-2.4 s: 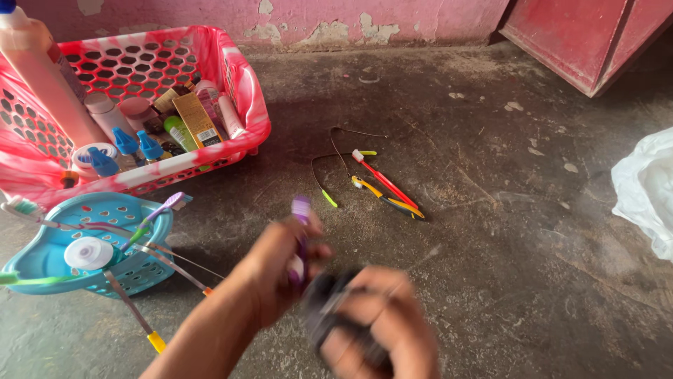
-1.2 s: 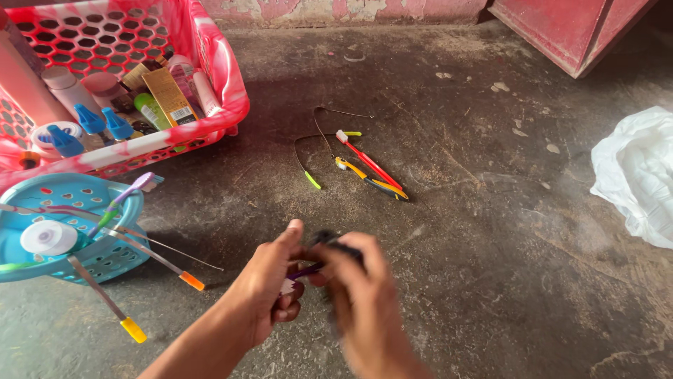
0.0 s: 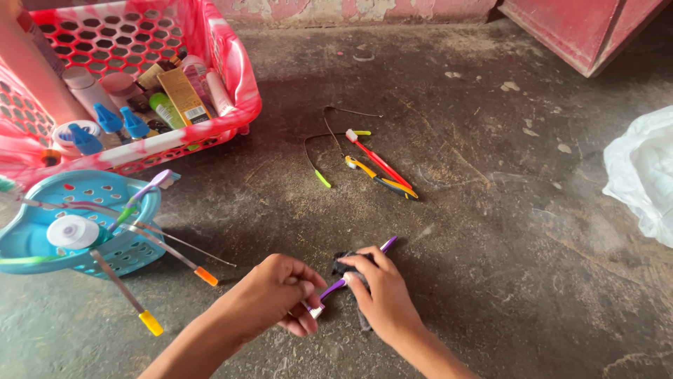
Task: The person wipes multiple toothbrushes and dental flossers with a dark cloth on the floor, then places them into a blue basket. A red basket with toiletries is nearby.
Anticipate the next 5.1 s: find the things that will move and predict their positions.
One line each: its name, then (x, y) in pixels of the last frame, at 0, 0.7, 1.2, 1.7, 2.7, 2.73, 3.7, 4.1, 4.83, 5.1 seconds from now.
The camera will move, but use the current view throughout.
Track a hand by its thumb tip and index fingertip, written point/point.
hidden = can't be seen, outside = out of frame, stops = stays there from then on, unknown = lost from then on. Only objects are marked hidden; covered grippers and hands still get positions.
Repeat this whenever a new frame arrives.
purple and white toothbrush: (349, 278) (336, 269) (327, 272) (320, 246) (322, 266) (326, 260) (192, 204) outside outside (5, 184)
dark cloth: (352, 282) (317, 287) (373, 251) (373, 276) (329, 209) (336, 204) (323, 223) (312, 223) stops
left hand: (308, 289)/(317, 288) (301, 298)/(292, 298) (299, 277)/(291, 298) (311, 231)/(302, 243) (314, 227)/(334, 252) (319, 227)/(334, 251) (238, 189)/(234, 180) outside (23, 168)/(2, 158) (26, 188)/(8, 184)
right hand: (347, 275)/(343, 263) (318, 295)/(312, 275) (370, 237)/(372, 226) (350, 276)/(357, 261) (328, 214)/(323, 192) (338, 201)/(335, 182) (303, 198)/(305, 192) (216, 192)/(214, 162) (257, 216)/(250, 187) (284, 202)/(279, 179)

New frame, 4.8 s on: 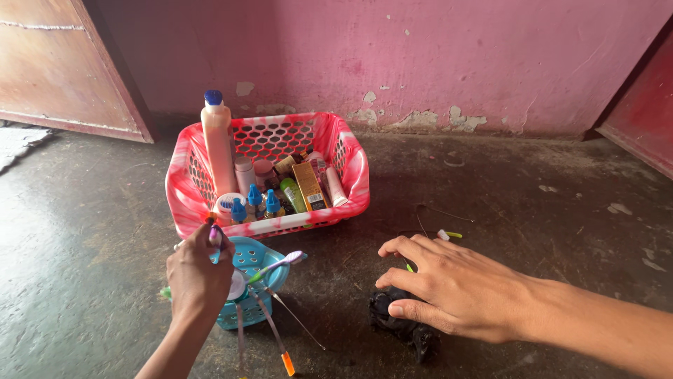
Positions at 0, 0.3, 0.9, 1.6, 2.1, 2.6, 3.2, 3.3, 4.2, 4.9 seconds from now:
purple and white toothbrush: (214, 245) (212, 248) hidden hidden hidden (256, 272) stops
dark cloth: (403, 322) (403, 322) (403, 322) (403, 322) (403, 322) (403, 322) (418, 310) (438, 315) (431, 279) (409, 277)
yellow and black toothbrush: (489, 294) (489, 294) (489, 294) (489, 294) (496, 262) (438, 308) (397, 309) (426, 291) (425, 259) (416, 326)
left hand: (227, 240)/(218, 231) (219, 252)/(209, 247) (269, 231)/(241, 192) (421, 315)/(438, 291) (424, 312)/(444, 282) (387, 264)/(390, 263) (377, 284)/(374, 270) (403, 270)/(393, 256) (393, 242)/(411, 245) (418, 302)/(422, 298)
right hand: (394, 315)/(384, 286) (411, 305)/(403, 281) (484, 277)/(476, 262) (498, 306)/(484, 279) (500, 296)/(502, 281) (428, 328)/(428, 324) (423, 317)/(414, 303) (435, 298)/(421, 276) (445, 324)/(438, 272) (446, 273)/(421, 253)

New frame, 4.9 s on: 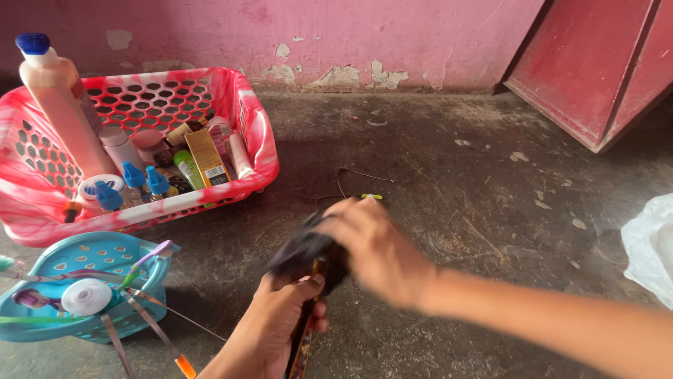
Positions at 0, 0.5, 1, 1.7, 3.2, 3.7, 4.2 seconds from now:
dark cloth: (310, 253) (329, 245) (307, 270) (334, 215) (357, 298) stops
yellow and black toothbrush: (309, 311) (325, 324) (314, 331) (321, 261) (20, 223) (150, 277) (150, 277)
left hand: (323, 276)/(330, 271) (347, 275)/(338, 273) (339, 273)/(336, 275) (318, 276)/(316, 276) (33, 203)/(34, 184) (114, 214)/(109, 195) (321, 268)/(335, 231)
right hand: (348, 244)/(320, 225) (343, 238)/(326, 223) (320, 284)/(313, 257) (344, 256)/(338, 244) (282, 200)/(279, 200) (321, 191)/(318, 189) (375, 220)/(365, 213)

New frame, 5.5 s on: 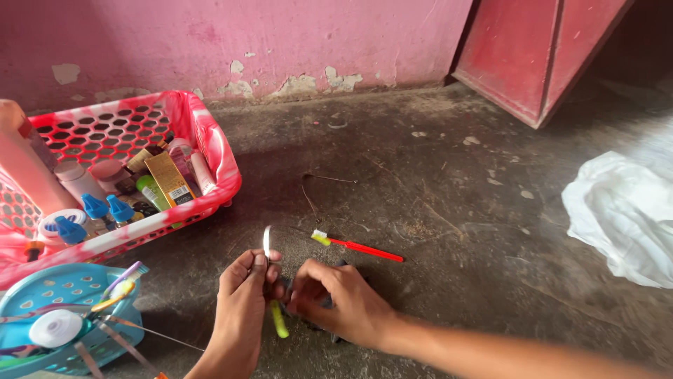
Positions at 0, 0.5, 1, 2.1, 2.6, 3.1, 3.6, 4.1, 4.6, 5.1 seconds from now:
dark cloth: (331, 303) (350, 337) (348, 302) (306, 301) (306, 356) (306, 293) (326, 317) (340, 317) (355, 320) (355, 320)
green-tipped metal tongue cleaner: (268, 258) (280, 286) (329, 323) (286, 261) (257, 285) (280, 279) (305, 345) (253, 275) (212, 266) (30, 225)
left hand: (263, 256)/(279, 261) (269, 296)/(278, 311) (323, 318)/(320, 332) (271, 253)/(311, 242) (223, 233)/(259, 263) (299, 328)/(312, 322) (298, 333)/(295, 338) (223, 276)/(232, 315) (196, 267)/(192, 303) outside
right hand: (298, 311)/(298, 297) (342, 317)/(337, 296) (341, 300)/(344, 287) (320, 297)/(313, 273) (306, 365)/(311, 339) (313, 330)/(306, 290) (323, 339)/(322, 324) (327, 327)/(331, 308) (214, 252)/(212, 237) (82, 203)/(78, 204)

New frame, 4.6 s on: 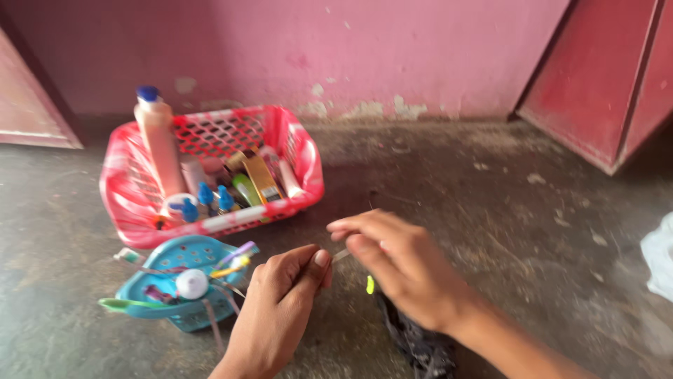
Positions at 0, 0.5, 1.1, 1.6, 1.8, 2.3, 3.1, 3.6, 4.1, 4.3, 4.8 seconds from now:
dark cloth: (419, 339) (419, 339) (419, 339) (419, 339) (419, 339) (419, 339) (427, 314) (412, 290) (483, 279) (443, 304) (581, 318)
red toothbrush: (420, 272) (420, 272) (420, 272) (420, 272) (420, 272) (420, 272) (405, 262) (454, 285) (544, 326) (531, 326) (517, 256)
green-tipped metal tongue cleaner: (343, 254) (185, 208) (199, 298) (202, 356) stops
left hand: (323, 254)/(313, 284) (103, 191)/(108, 180) (85, 211)/(106, 205) (241, 271)/(241, 254) (319, 317)/(322, 288) (438, 282)/(442, 262) (398, 294)/(396, 300) (367, 254)/(382, 263) (458, 219)/(454, 248) (424, 249)/(414, 246) (520, 268)/(534, 271)
right hand: (352, 242)/(340, 232) (245, 195)/(236, 196) (216, 256)/(218, 247) (346, 264)/(338, 249) (428, 281)/(411, 260) (502, 256)/(485, 244) (416, 270)/(412, 267) (471, 328)/(471, 325) (510, 303)/(497, 298) (550, 348)/(541, 336) (546, 285)/(524, 265)

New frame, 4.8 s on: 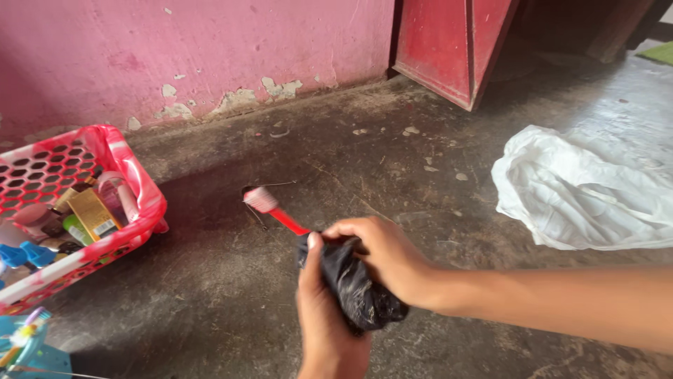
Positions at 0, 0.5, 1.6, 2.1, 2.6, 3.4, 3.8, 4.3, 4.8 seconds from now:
dark cloth: (352, 282) (320, 276) (381, 277) (317, 234) (334, 267) (303, 299) stops
red toothbrush: (303, 233) (270, 239) (260, 272) (171, 295) (26, 332) outside outside hidden hidden
left hand: (309, 244)/(327, 242) (264, 220)/(265, 214) (249, 227)/(259, 224) (311, 259)/(310, 265) (82, 259)/(88, 267) outside outside outside (117, 231)/(110, 212)
right hand: (337, 253)/(319, 238) (325, 273)/(306, 245) (349, 262)/(339, 246) (287, 183)/(297, 202) (279, 254)/(293, 255) (44, 235)/(62, 222) (115, 227)/(121, 219) (177, 208)/(180, 201) (291, 193)/(290, 184)

